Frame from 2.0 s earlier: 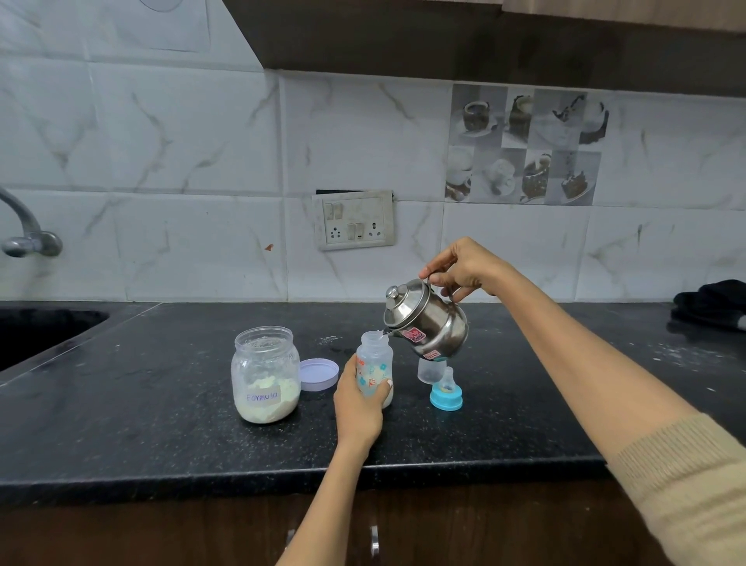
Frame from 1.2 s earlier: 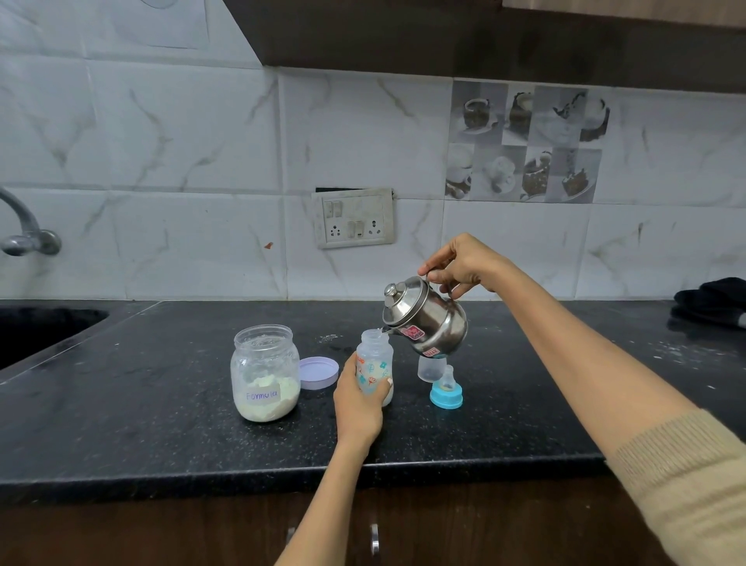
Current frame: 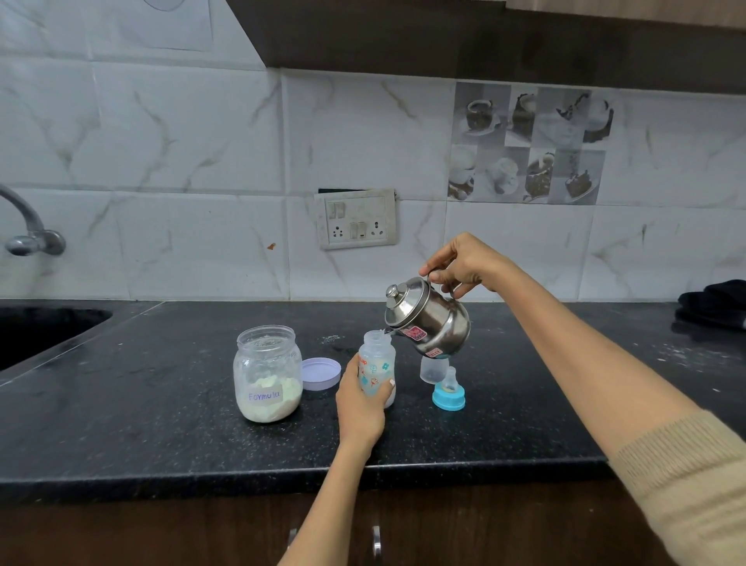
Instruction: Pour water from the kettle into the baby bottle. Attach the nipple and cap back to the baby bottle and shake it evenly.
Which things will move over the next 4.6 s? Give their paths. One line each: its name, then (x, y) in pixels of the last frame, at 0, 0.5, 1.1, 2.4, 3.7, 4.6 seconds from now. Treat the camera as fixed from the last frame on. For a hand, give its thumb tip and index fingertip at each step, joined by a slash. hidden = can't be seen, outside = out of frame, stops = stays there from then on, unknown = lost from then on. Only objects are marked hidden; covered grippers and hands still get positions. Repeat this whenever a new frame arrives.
small steel kettle: (429, 319) (428, 318) (428, 317) (423, 317) (372, 299) (364, 319)
right hand: (433, 280)/(424, 277) (431, 280)/(422, 276) (432, 280)/(422, 276) (430, 280)/(421, 276) (403, 292)/(396, 284) (400, 320)/(395, 308)

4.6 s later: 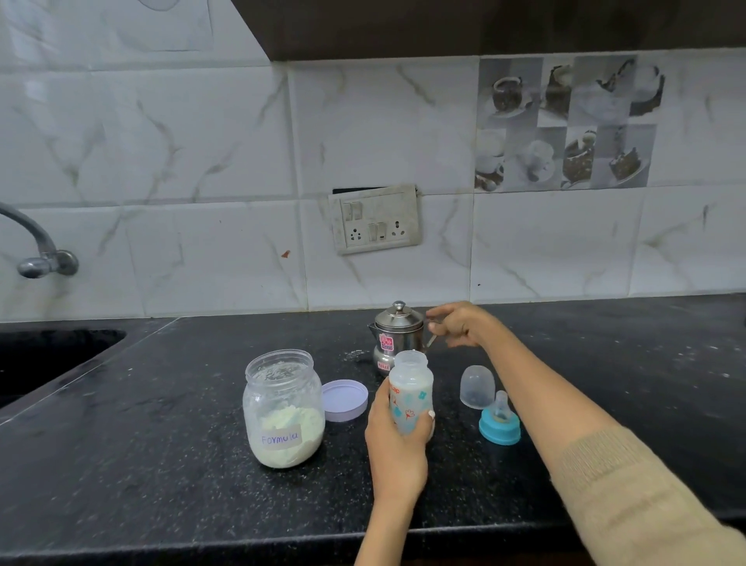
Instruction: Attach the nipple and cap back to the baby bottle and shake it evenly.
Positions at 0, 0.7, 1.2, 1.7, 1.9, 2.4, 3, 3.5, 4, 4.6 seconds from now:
bottle nipple with blue ring: (500, 425) (500, 430) (446, 332) (407, 365) (409, 363) stops
left hand: (431, 410)/(411, 374) (431, 416)/(396, 378) stops
right hand: (431, 333)/(424, 318) (485, 425)/(467, 399) (445, 338)/(426, 320) (409, 366)/(384, 353) (396, 370)/(388, 350) (372, 354)/(403, 337) (396, 378)/(402, 352) (399, 375)/(395, 356) (402, 378)/(391, 354) (380, 375)/(395, 352)

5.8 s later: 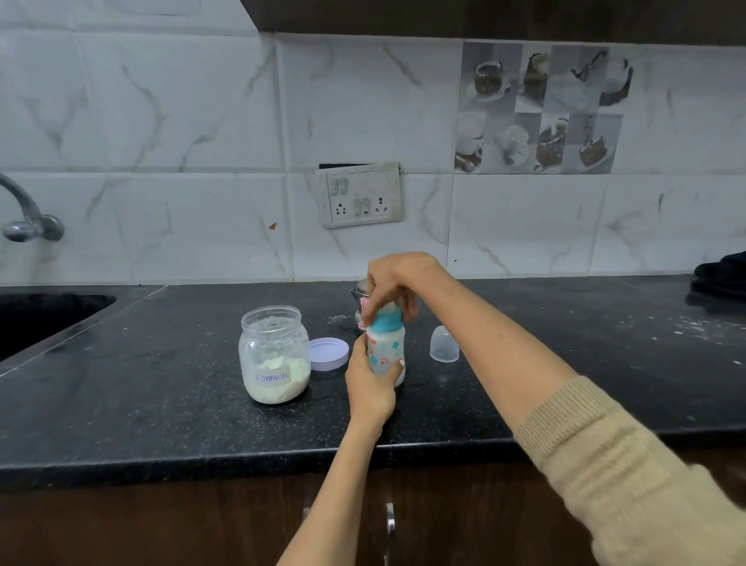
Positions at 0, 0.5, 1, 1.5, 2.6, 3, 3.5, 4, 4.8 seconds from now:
patterned baby bottle: (386, 350) (385, 350) (386, 348) (386, 350) (385, 349) (385, 350) (384, 349) (380, 351) (397, 301)
bottle nipple with blue ring: (387, 319) (387, 319) (387, 323) (378, 328) (385, 319) (385, 324) (381, 323) (386, 321) (407, 260)
clear plastic bottle cap: (444, 344) (444, 344) (444, 344) (444, 344) (386, 274) (385, 302) (385, 300) (384, 301) (413, 239)
left hand: (399, 359)/(378, 330) (400, 359)/(376, 331) (402, 358)/(375, 334) (401, 357)/(376, 335) (403, 359)/(375, 332) (403, 359)/(376, 333) (402, 359)/(376, 334) (398, 361)/(377, 336) (419, 380)/(353, 337)
right hand: (366, 324)/(387, 312) (368, 324)/(399, 309) (368, 325)/(393, 313) (351, 311)/(393, 304) (364, 282)/(375, 257) (365, 307)/(375, 280) (363, 313)/(378, 280) (362, 322)/(379, 278) (375, 283)/(411, 227)

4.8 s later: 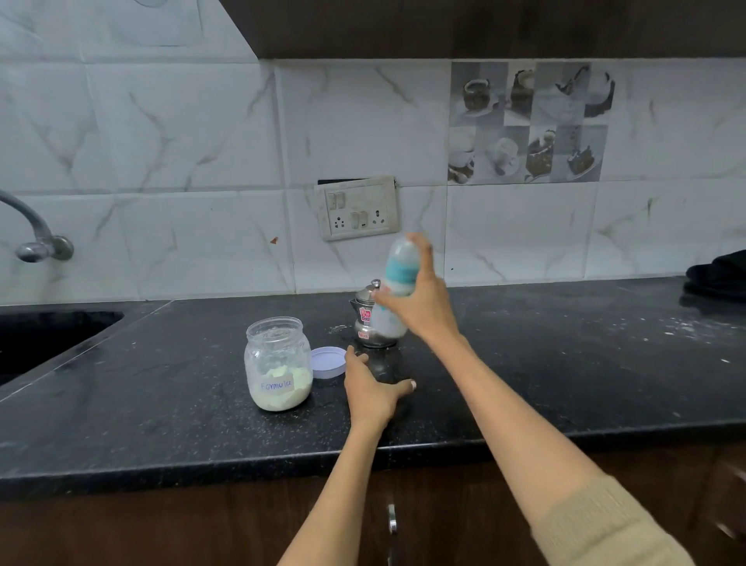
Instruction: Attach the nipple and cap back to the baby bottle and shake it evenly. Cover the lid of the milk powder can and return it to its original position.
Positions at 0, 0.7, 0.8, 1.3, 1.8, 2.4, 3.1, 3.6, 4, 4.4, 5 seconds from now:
patterned baby bottle: (393, 309) (398, 333) (395, 326) (393, 343) (395, 333) (390, 357) (389, 356) (410, 352) (453, 326) (457, 316) (458, 315)
bottle nipple with blue ring: (401, 271) (400, 299) (407, 291) (388, 306) (392, 295) (390, 323) (388, 327) (411, 320) (455, 298) (459, 291) (459, 290)
clear plastic bottle cap: (406, 251) (401, 280) (413, 272) (386, 288) (390, 277) (389, 303) (388, 308) (410, 302) (456, 283) (459, 276) (459, 275)
left hand: (416, 384)/(353, 345) (414, 382)/(355, 346) (414, 382)/(356, 346) (413, 381)/(355, 345) (411, 379)/(355, 345) (410, 378)/(356, 344) (394, 384)/(376, 351) (404, 391)/(371, 352) (401, 390)/(371, 352) (400, 391)/(372, 353) (393, 374)/(375, 343)
right hand: (372, 294)/(405, 239) (376, 318)/(399, 264) (377, 311)/(406, 258) (369, 324)/(384, 268) (370, 310)/(388, 257) (365, 339)/(384, 285) (377, 368)/(395, 346) (397, 363)/(417, 341) (443, 337)/(458, 323) (448, 329)/(464, 315) (417, 361)/(430, 336)

